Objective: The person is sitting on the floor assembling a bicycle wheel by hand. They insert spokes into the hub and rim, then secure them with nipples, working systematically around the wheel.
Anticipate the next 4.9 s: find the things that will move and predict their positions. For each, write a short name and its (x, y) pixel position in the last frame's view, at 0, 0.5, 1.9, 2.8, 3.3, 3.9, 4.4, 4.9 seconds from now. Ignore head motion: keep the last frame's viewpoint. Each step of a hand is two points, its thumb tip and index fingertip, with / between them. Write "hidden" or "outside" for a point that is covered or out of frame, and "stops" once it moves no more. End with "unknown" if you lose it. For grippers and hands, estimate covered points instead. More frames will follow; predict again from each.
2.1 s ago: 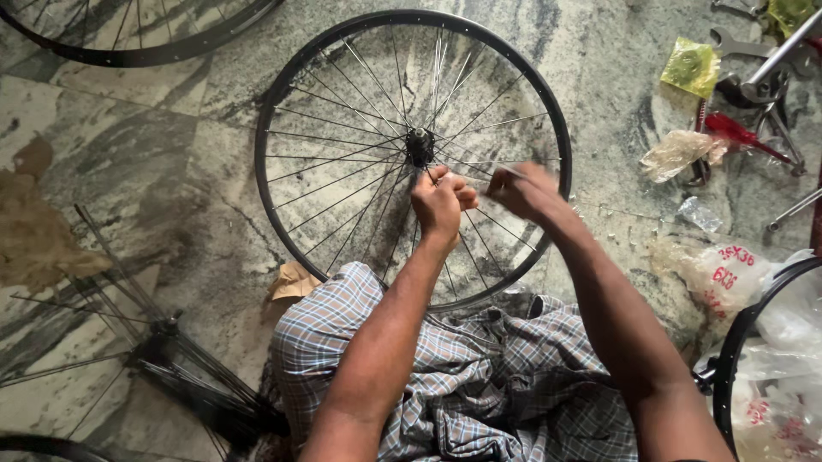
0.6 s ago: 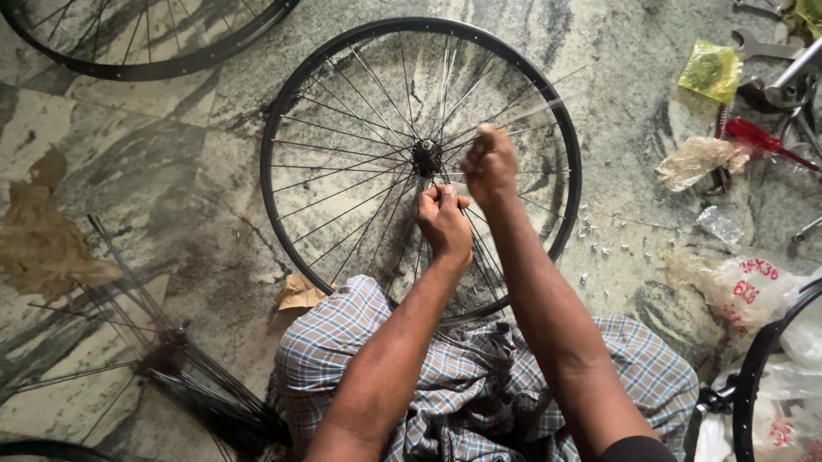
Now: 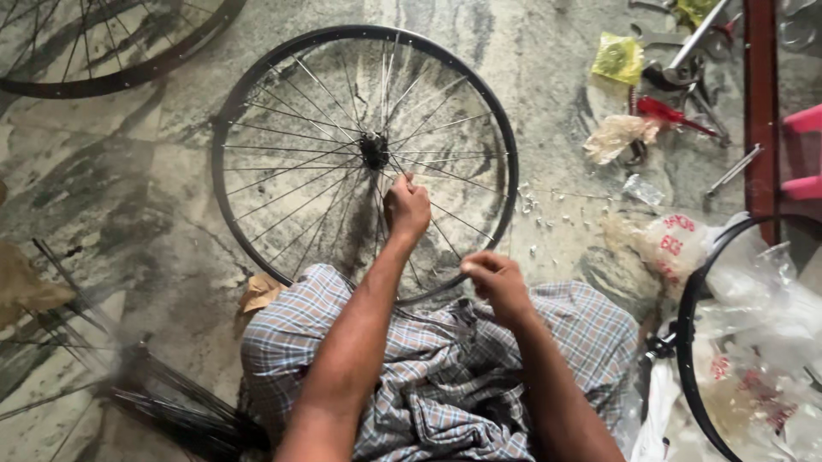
black spoked bicycle wheel: (366, 162) (370, 172) (380, 145) (379, 139) (388, 133) (393, 137) (389, 138) (388, 142)
left hand: (420, 185)/(413, 174) (437, 255)/(428, 251) (471, 233)/(462, 234) (471, 240)/(454, 240) (471, 230)/(463, 240) (483, 235)/(470, 245) (479, 228)/(461, 236) (477, 241)/(469, 247)
right hand: (469, 267)/(468, 263) (509, 254)/(505, 248) (475, 267)/(480, 265) (475, 255)/(484, 254) stops

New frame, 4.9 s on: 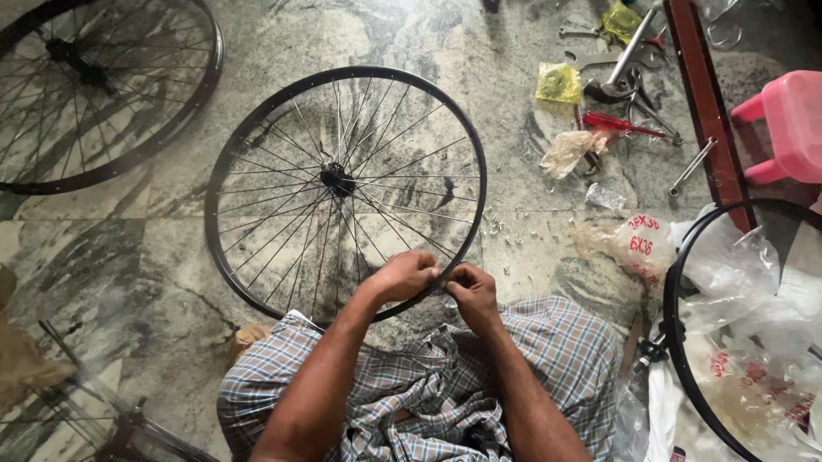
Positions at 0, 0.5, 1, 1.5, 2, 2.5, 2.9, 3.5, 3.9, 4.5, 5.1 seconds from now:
black spoked bicycle wheel: (345, 190) (346, 194) (344, 194) (308, 205) (311, 201) (314, 196) (328, 189) (328, 194) (324, 195) stops
left hand: (440, 272)/(436, 278) (440, 265)/(428, 278) (439, 274)/(425, 293) (395, 301)/(396, 290) (414, 268)/(408, 269) (413, 268)/(409, 283) (422, 258)/(423, 269) (433, 266)/(432, 275) (427, 264)/(425, 273) (426, 258)/(425, 271) (422, 256)/(420, 270)
right hand: (447, 285)/(447, 283) (447, 287)/(448, 285) (441, 291)/(442, 291) (389, 325)/(390, 327) (458, 270)/(454, 261) (455, 263)/(457, 254) (440, 278)/(438, 270) (439, 282)/(439, 277) (436, 276)/(438, 273) (434, 275)/(437, 270) (429, 274)/(429, 272)

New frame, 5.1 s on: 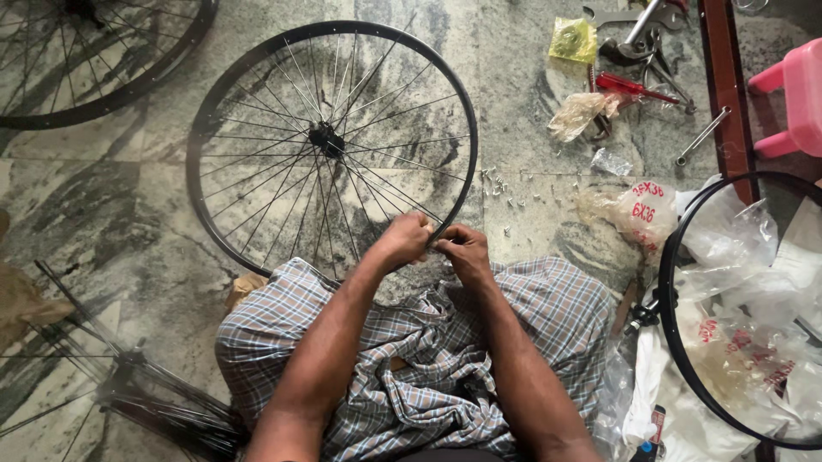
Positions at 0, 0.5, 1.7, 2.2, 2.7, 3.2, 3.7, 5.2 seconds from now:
left hand: (432, 225)/(429, 239) (435, 222)/(427, 234) (436, 224)/(432, 232) (433, 223)/(426, 239) (438, 233)/(434, 241) (441, 231)/(430, 240) (420, 243)/(407, 257) (363, 131)/(343, 127)
right hand: (437, 244)/(438, 242) (439, 240)/(441, 240) (439, 240)/(443, 242) (439, 243)/(442, 242) (438, 250)/(445, 251) (440, 253)/(444, 255) (477, 225)/(477, 218) (466, 214)/(466, 218)

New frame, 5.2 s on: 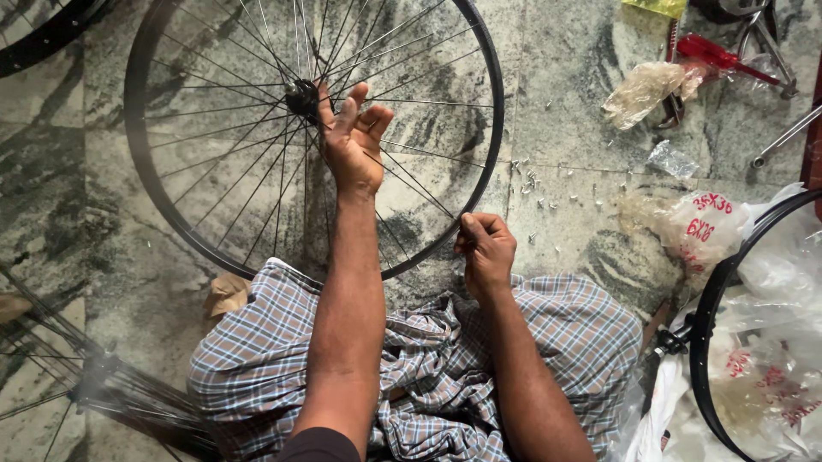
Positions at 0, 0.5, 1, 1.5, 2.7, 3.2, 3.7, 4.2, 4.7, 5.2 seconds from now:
black spoked bicycle wheel: (313, 110) (312, 105) (316, 106) (307, 109) (295, 100) (306, 115) (327, 112) (311, 109) (337, 135) (328, 124)
left hand: (347, 102)/(321, 83) (340, 99)/(329, 79) (330, 113)/(345, 110) (366, 159)/(380, 158) (313, 108)/(324, 114) (382, 190)/(386, 200) (420, 224)/(411, 220) (423, 204)/(415, 210) (426, 255)/(417, 265) (377, 174)/(370, 176)
right hand: (469, 217)/(468, 220) (464, 221)/(464, 226) (450, 227)/(453, 234) (442, 224)/(444, 231) (427, 226)/(430, 231) (434, 225)/(438, 231) (454, 222)/(453, 225) (446, 235)/(447, 229) (514, 224)/(514, 218) (482, 222)/(480, 217)

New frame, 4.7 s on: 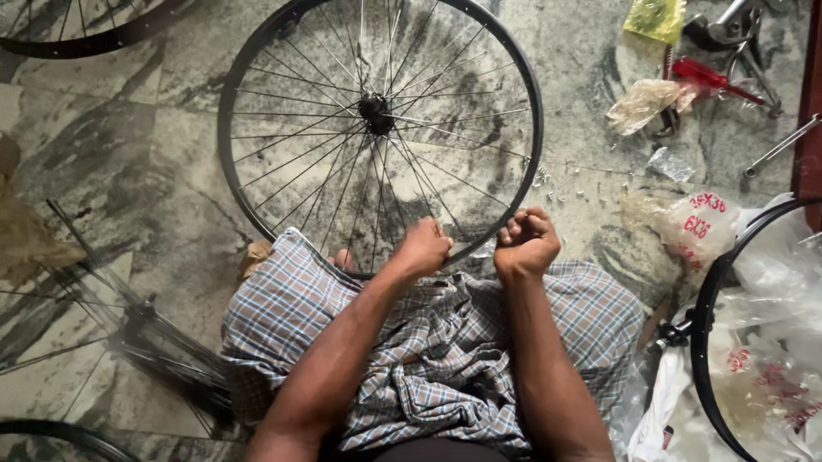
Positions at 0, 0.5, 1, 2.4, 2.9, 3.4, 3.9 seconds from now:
black spoked bicycle wheel: (379, 128) (372, 119) (373, 111) (387, 133) (385, 139) (383, 136) (394, 148)
left hand: (450, 243)/(441, 252) (411, 166)/(405, 168) (407, 154)/(393, 136) (429, 181)/(435, 187) (436, 191)/(438, 197) (416, 177)/(392, 186) outside
right hand: (535, 218)/(534, 212) (504, 217)/(503, 212) (502, 214)/(502, 207) (550, 198)/(544, 194) (440, 219)/(447, 228) (439, 213)/(445, 214) (393, 39)/(399, 43)

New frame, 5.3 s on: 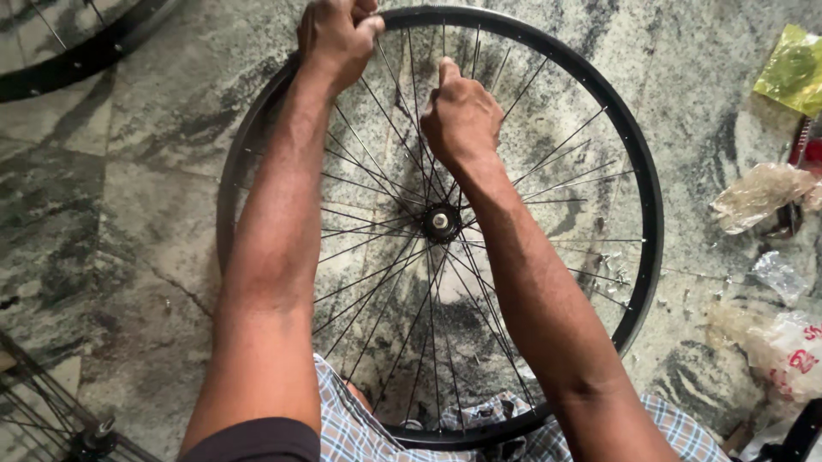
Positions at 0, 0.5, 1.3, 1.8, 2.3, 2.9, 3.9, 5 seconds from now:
black spoked bicycle wheel: (439, 226) (442, 222) (445, 222) (442, 220) (453, 210) stops
left hand: (379, 22)/(371, 13) (328, 45)/(324, 33) (276, 95)/(271, 77) (281, 121)/(278, 104) (274, 130)/(272, 107) (271, 126)/(266, 107) (278, 98)/(280, 76) (282, 100)/(285, 75)
right hand: (451, 93)/(448, 62) (448, 87)/(451, 71) (430, 87)/(439, 69) (338, 150)/(351, 147) (321, 153)/(343, 153) (334, 154)/(330, 148) stops

